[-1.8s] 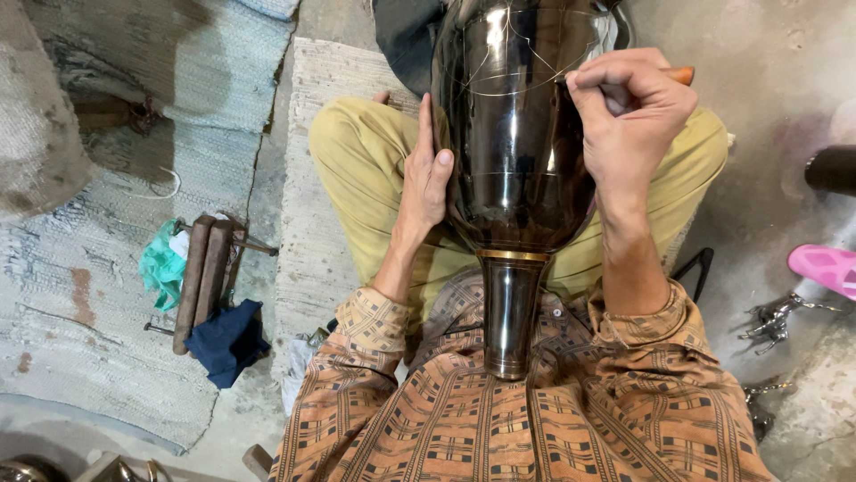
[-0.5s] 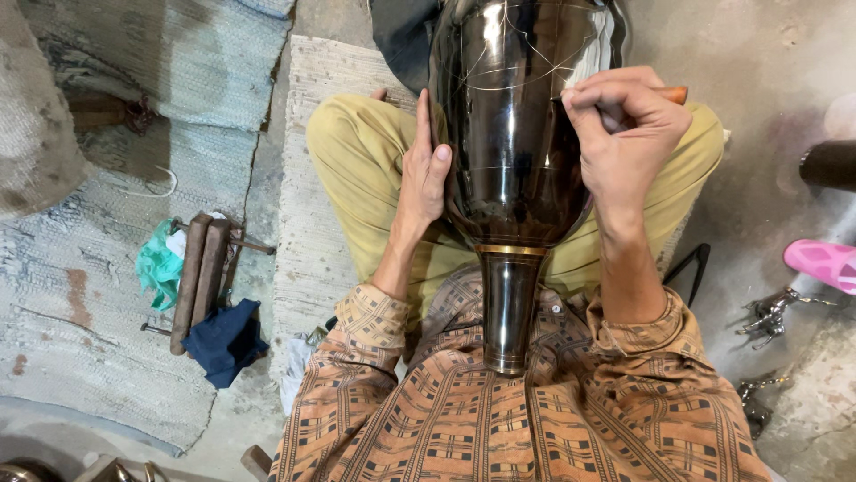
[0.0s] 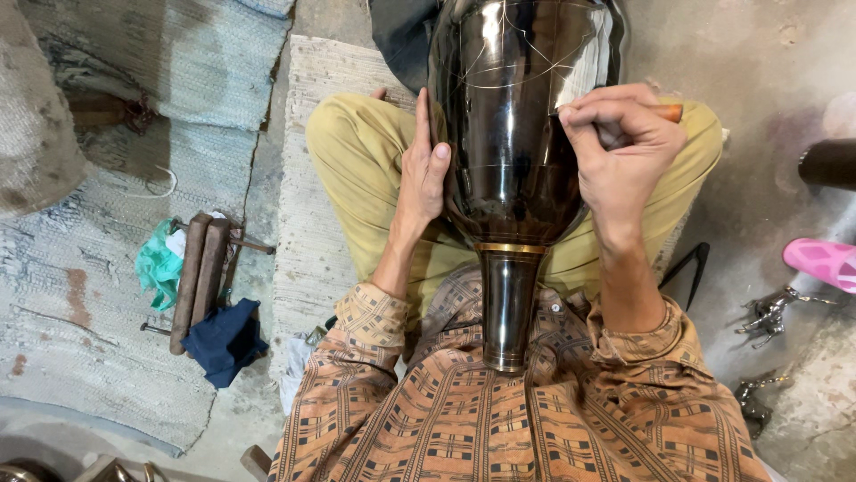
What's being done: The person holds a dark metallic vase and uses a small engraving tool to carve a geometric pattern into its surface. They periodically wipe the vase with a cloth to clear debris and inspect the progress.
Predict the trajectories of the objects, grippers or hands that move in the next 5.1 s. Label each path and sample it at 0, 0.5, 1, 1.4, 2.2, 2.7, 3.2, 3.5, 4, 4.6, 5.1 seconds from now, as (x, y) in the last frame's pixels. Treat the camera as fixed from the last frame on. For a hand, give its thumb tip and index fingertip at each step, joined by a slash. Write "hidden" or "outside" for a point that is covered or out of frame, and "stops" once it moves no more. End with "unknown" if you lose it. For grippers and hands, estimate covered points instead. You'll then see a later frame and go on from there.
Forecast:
orange-handled engraving tool: (626, 114) (622, 132) (620, 147) (617, 155) (634, 156) (647, 148) (658, 142) (640, 136) (663, 139) (631, 62) (632, 66)
left hand: (441, 146)/(418, 91) (440, 145)/(419, 90) (440, 144)/(419, 89) (440, 143)/(419, 88) (442, 141)/(420, 87) (462, 115)/(431, 61) (423, 125)/(425, 102) (437, 124)/(414, 92) (435, 123)/(422, 94) (430, 131)/(421, 99) (429, 130)/(421, 96)
right hand: (565, 108)/(573, 117) (562, 127)/(569, 133) (558, 141)/(565, 145) (556, 150)/(562, 153) (586, 150)/(591, 152) (633, 128)/(613, 171) (623, 133)/(610, 152) (620, 120)/(615, 167) (624, 119)/(634, 91) (576, 62)/(589, 55) (575, 63)/(585, 65)

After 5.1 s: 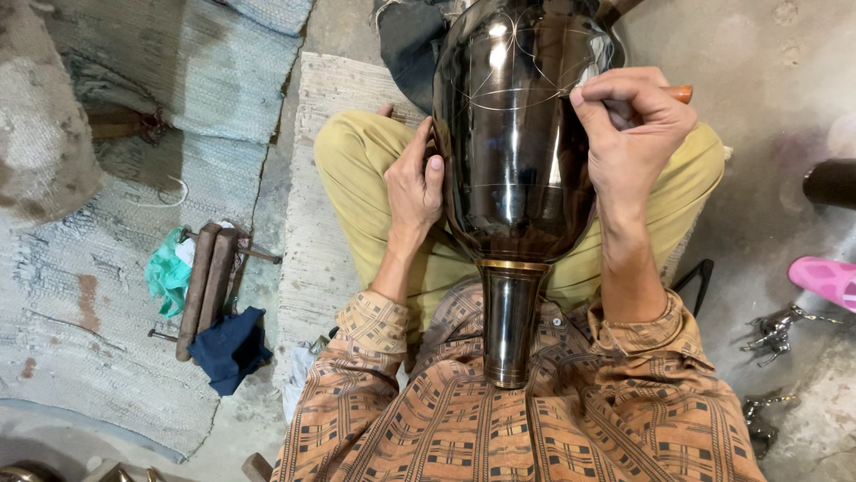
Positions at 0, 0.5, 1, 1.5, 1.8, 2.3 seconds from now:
orange-handled engraving tool: (633, 94) (634, 98) (633, 101) (633, 116) (631, 127) (625, 149)
right hand: (577, 89)/(587, 92) (577, 94)/(586, 97) (576, 94)/(588, 99) (576, 109)/(586, 114) (574, 122)/(585, 127) (567, 144)/(578, 149)

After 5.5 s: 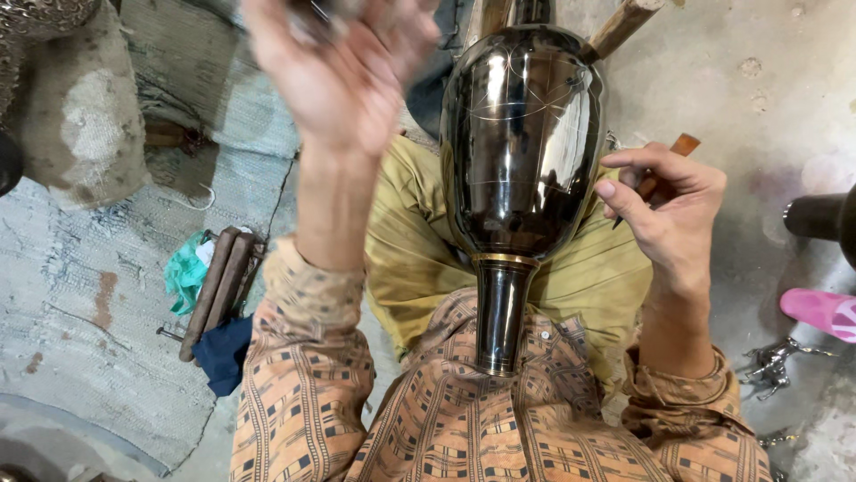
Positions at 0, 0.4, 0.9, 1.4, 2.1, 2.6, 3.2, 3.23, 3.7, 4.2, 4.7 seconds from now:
orange-handled engraving tool: (653, 181) (651, 178) (627, 203) (768, 410) hidden hidden hidden hidden hidden hidden hidden
black and white mug: (321, 13) (513, 155) (558, 261) (640, 452) outside outside (651, 481) (651, 480) (652, 465) (656, 454) (660, 460)
left hand: outside (488, 156)/(549, 166) (530, 265)/(589, 257) (520, 410)/(562, 440) (504, 175)/(491, 138) (533, 150)/(532, 96) stops
right hand: (599, 181)/(607, 163) (601, 195)/(606, 164) (585, 313)/(572, 210) (670, 480)/(645, 377) outside outside outside/(737, 479) outside/(738, 477) (721, 479)/(738, 461) (700, 463)/(738, 463) (739, 480)/(760, 466)

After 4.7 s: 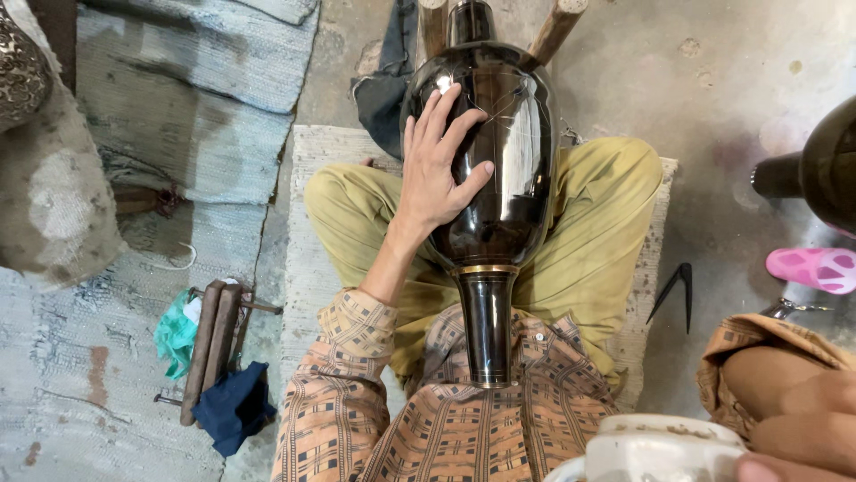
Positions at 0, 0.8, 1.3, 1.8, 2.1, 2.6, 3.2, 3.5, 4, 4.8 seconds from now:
black and white mug: (661, 459) (653, 447) (661, 428) (649, 450) (662, 449) (668, 452) (681, 424) (670, 437) (655, 445) (667, 430)
left hand: (492, 168)/(480, 117) (489, 166)/(480, 114) (489, 165)/(478, 113) (489, 163)/(477, 112) (489, 162)/(477, 110) (488, 164)/(477, 110) (486, 162)/(475, 109) (487, 161)/(475, 109) (487, 161)/(475, 107) (485, 155)/(473, 101)
right hand: (742, 467)/(754, 450) (706, 464)/(712, 419) (664, 438)/(663, 348) (700, 458)/(709, 457) (746, 462)/(758, 449) (744, 464)/(777, 453) (689, 431)/(707, 346) (698, 424)/(699, 379) (723, 457)/(752, 438) (756, 440)/(765, 444)

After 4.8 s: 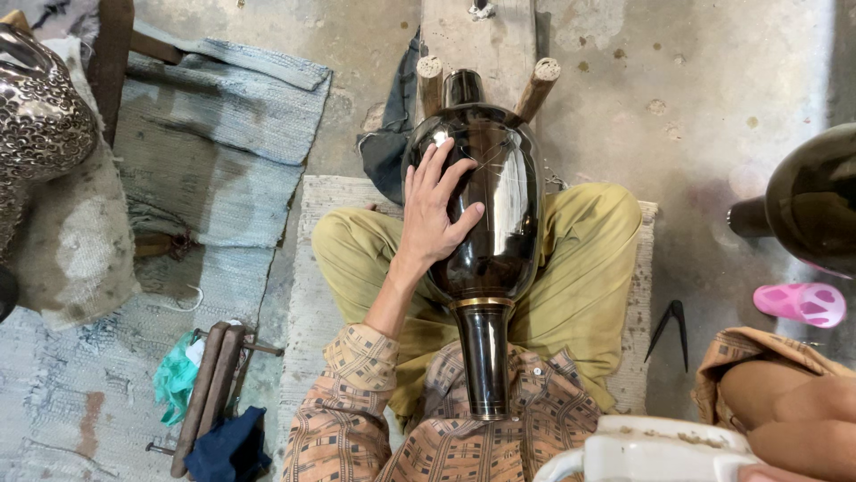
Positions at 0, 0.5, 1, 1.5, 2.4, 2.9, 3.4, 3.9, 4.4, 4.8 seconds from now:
dark metallic vase with gold ring: (476, 228) (475, 227) (477, 226) (475, 226) (474, 228) (474, 229) (468, 237) (461, 245) stops
black and white mug: (663, 459) (632, 441) (630, 429) (659, 457) (661, 443) (649, 433) (695, 421) (704, 402) (713, 382) (708, 218)
left hand: (482, 208)/(470, 164) (481, 210)/(470, 165) (483, 208)/(471, 164) (481, 207)/(470, 162) (478, 204)/(467, 160) (479, 206)/(468, 161) (473, 207)/(462, 163) (466, 211)/(454, 168) (470, 208)/(456, 166) (465, 218)/(450, 176)
right hand: (749, 467)/(753, 465) (697, 444)/(675, 411) (674, 437)/(662, 380) (743, 462)/(746, 455) (738, 447)/(754, 449) (720, 439)/(735, 433) (781, 446)/(799, 436) unknown

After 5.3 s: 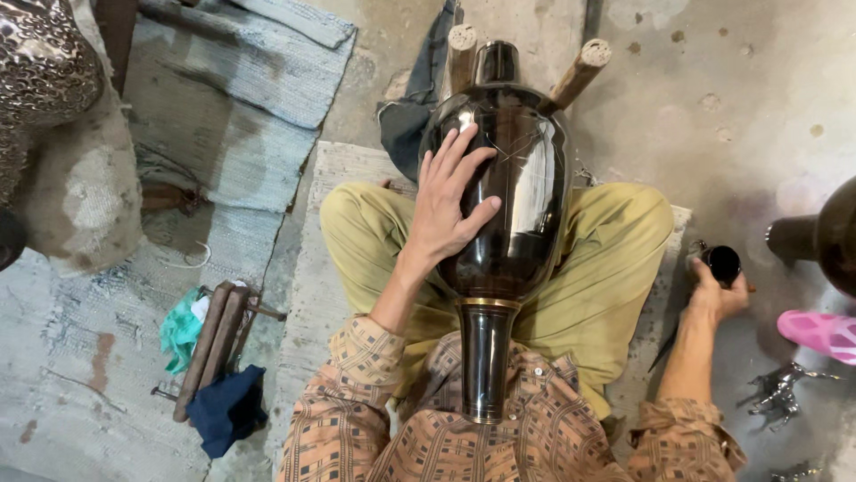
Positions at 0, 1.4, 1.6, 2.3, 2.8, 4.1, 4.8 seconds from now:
orange-handled engraving tool: hidden hidden hidden (628, 220) (572, 181) stops
black and white mug: (720, 262) (732, 276) stops
left hand: (498, 203)/(487, 154) (464, 191)/(438, 153) (460, 203)/(428, 159) (429, 211)/(422, 186) (418, 201)/(418, 180) stops
right hand: (696, 252)/(722, 247) (609, 197)/(578, 207) (597, 197)/(562, 220) (601, 218)/(624, 179) (535, 182)/(553, 155) (531, 173)/(543, 166) (529, 176)/(540, 171)

